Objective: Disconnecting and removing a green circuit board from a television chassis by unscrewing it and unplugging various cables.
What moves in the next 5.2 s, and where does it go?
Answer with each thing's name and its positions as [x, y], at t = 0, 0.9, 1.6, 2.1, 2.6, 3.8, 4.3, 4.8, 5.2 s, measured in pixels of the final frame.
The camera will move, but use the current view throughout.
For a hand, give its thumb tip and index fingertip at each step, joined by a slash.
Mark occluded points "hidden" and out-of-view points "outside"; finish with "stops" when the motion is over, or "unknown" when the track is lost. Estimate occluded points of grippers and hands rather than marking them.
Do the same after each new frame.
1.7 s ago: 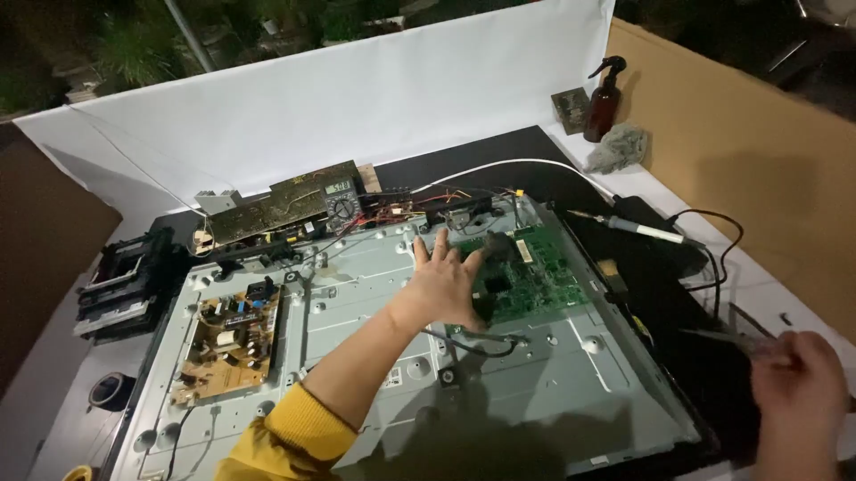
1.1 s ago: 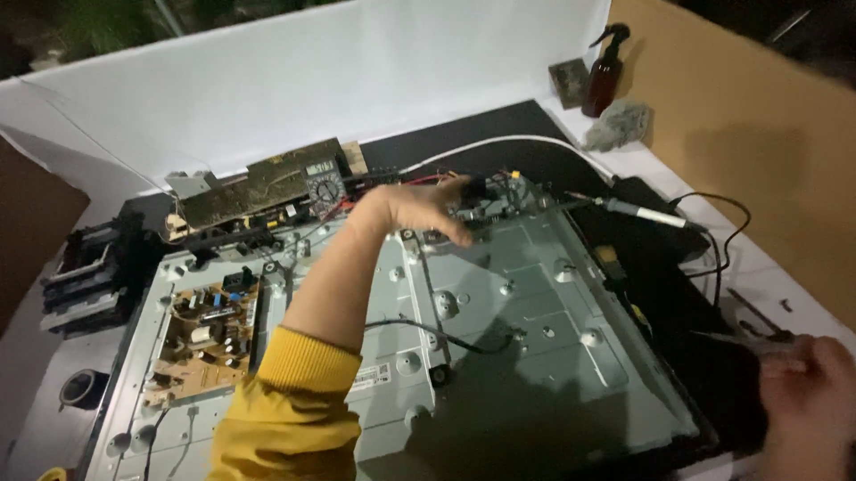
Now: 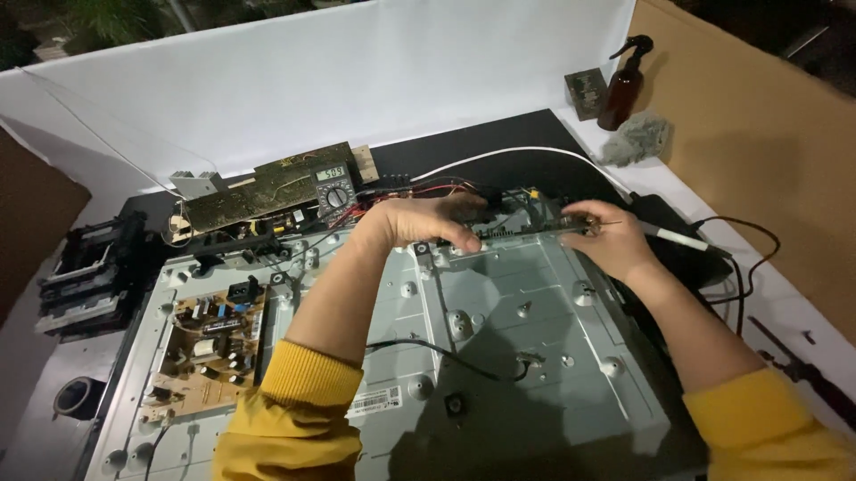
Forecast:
green circuit board: [508, 227] [524, 211] [498, 190] [492, 188] [507, 190] [493, 203] [515, 205] [513, 139] [542, 125]
clear-handled screwdriver: [588, 226] hidden [564, 281] stops
left hand: [483, 248]/[485, 201] [494, 208]/[489, 214] [484, 179]/[478, 168] [488, 161]/[481, 139] [515, 167]/[508, 154] [496, 175]/[485, 162] [511, 167]/[499, 178] [500, 201]/[499, 199] [528, 217]/[530, 207]
right hand: [558, 245]/[563, 214] [569, 229]/[579, 210] [543, 230]/[540, 226] [529, 206]/[528, 195] [531, 208]/[534, 196] [522, 219]/[518, 216] [540, 206]/[539, 157] [565, 151]/[586, 141] [600, 135]/[624, 144]

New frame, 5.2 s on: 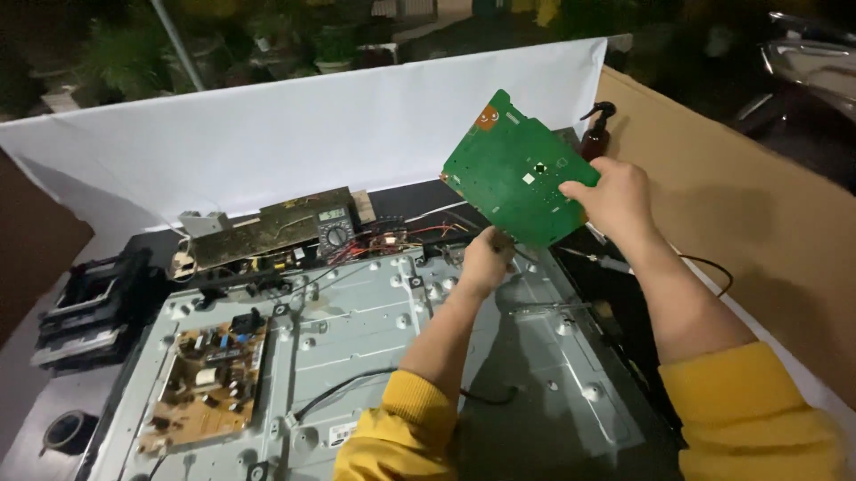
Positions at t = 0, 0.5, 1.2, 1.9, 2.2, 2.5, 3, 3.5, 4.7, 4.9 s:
green circuit board: [519, 171] [527, 161] [517, 169] [511, 172] [523, 164] [531, 167] [511, 208] [513, 215] [495, 232] [491, 232]
left hand: [510, 250]/[511, 242] [515, 247]/[510, 238] [522, 252]/[512, 252] [517, 251]/[512, 248] [504, 234]/[501, 225] [508, 216]/[528, 242] [515, 234]/[536, 240] [529, 239]/[548, 245] [524, 242]/[541, 240] [525, 239]/[533, 238]
right hand: [568, 180]/[588, 187] [566, 178]/[586, 184] [549, 182]/[580, 190] [544, 184]/[576, 176] [557, 186]/[585, 188] [573, 192]/[596, 194] [554, 210]/[567, 207] [568, 207]/[574, 208] [545, 232]/[527, 218] [543, 231]/[526, 217]

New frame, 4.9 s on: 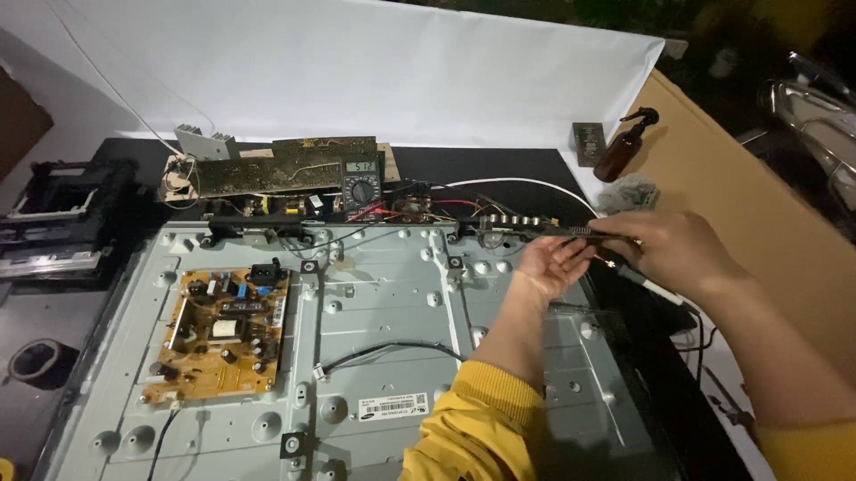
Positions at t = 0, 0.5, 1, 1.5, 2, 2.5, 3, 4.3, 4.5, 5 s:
green circuit board: [551, 231] [564, 222] [566, 224] [572, 225] [554, 229] [537, 241] [557, 218] [594, 161] stops
black cable with connector: hidden [474, 190] [482, 185] [479, 186] [470, 188] [477, 187] [468, 170] [484, 192] [492, 191] [492, 192]
left hand: [561, 238]/[570, 238] [560, 233]/[565, 240] [562, 237]/[561, 239] [555, 237]/[551, 240] [547, 237]/[550, 232] [526, 266]/[527, 251] [538, 232]/[547, 233] [547, 230]/[538, 217] [566, 240]/[558, 222] [574, 244]/[564, 226]
right hand: [610, 243]/[595, 225] [618, 241]/[608, 216] [616, 244]/[606, 221] [624, 244]/[620, 221] [613, 252]/[597, 233] [598, 265]/[582, 245] [602, 242]/[599, 231] [629, 190]/[633, 184] [634, 187]/[634, 176] [632, 183]/[633, 173]

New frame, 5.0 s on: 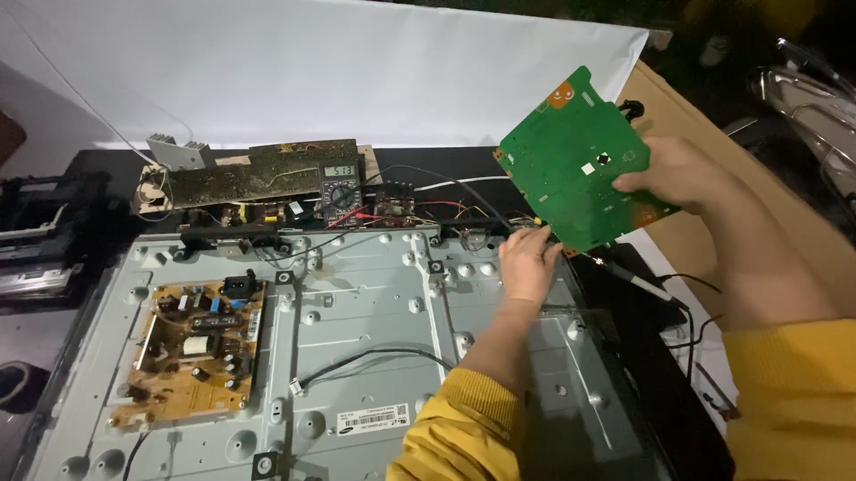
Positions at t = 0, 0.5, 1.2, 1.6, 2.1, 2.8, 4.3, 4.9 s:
green circuit board: [582, 163] [582, 163] [577, 156] [578, 159] [574, 159] [576, 156] [579, 156] [568, 192]
left hand: [560, 246]/[550, 228] [563, 249]/[553, 232] [548, 242]/[541, 225] [542, 245]/[538, 226] [541, 244]/[539, 225] [548, 245]/[541, 226] [549, 239]/[544, 228] [542, 228]/[547, 217]
right hand: [615, 183]/[616, 172] [616, 181]/[620, 174] [610, 176]/[612, 166] [610, 181]/[615, 174] [610, 184]/[608, 168] [607, 178]/[611, 155] [609, 180]/[613, 162] [608, 224]/[614, 204]

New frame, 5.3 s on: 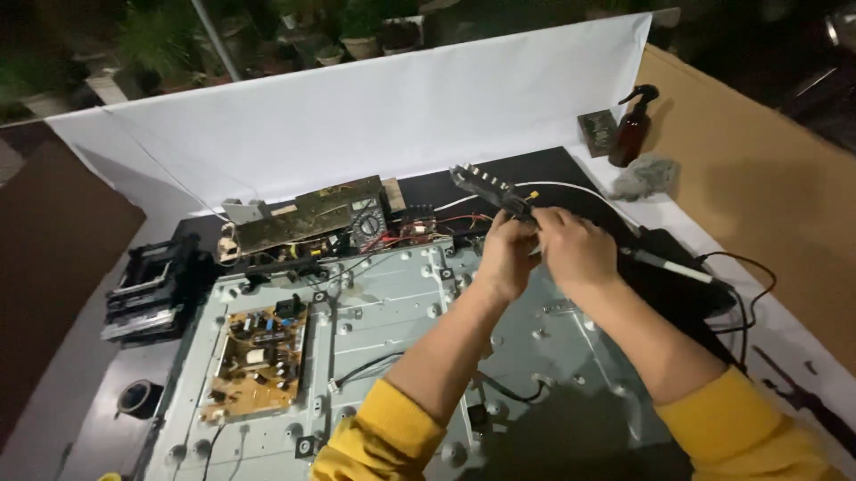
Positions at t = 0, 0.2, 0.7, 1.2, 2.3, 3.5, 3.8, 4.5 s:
green circuit board: [498, 195] [488, 206] [463, 274] [463, 281] [470, 277] [464, 267] [446, 268] [443, 261]
left hand: [533, 232]/[527, 215] [519, 241]/[522, 233] [468, 291]/[453, 304] [451, 298]/[456, 338] [471, 312]/[468, 316] [477, 300]/[482, 304] [457, 310]/[446, 294] [446, 302]/[442, 287]
right hand: [545, 234]/[541, 220] [531, 243]/[529, 229] [558, 228]/[556, 235] [530, 237]/[529, 243] [523, 244]/[524, 255] [531, 250]/[525, 251] [532, 258]/[518, 246] [513, 268]/[500, 256]

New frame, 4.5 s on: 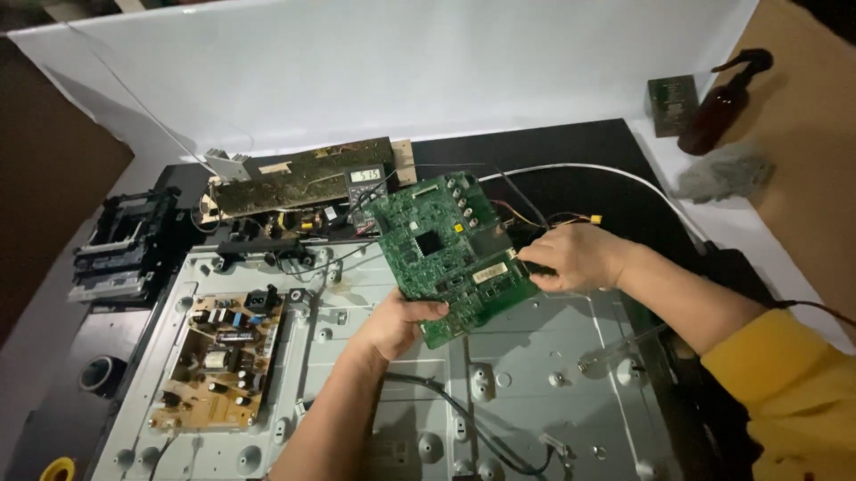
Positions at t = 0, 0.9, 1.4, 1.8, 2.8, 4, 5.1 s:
green circuit board: [451, 258] [447, 252] [446, 251] [447, 250] [483, 253] [486, 269] [488, 272]
black cable with connector: [522, 198] [519, 201] [519, 197] [525, 194] [546, 195] hidden hidden
left hand: [448, 310]/[446, 288] [445, 313]/[439, 285] [444, 322]/[439, 292] [445, 321]/[439, 288] [513, 312]/[498, 293] [585, 226]/[551, 219] [588, 228]/[563, 217]
right hand: [535, 276]/[522, 259] [533, 267]/[514, 250] [534, 263]/[513, 247] [537, 264]/[524, 245] [535, 268]/[537, 255] [526, 256]/[560, 248] [520, 265]/[553, 258]

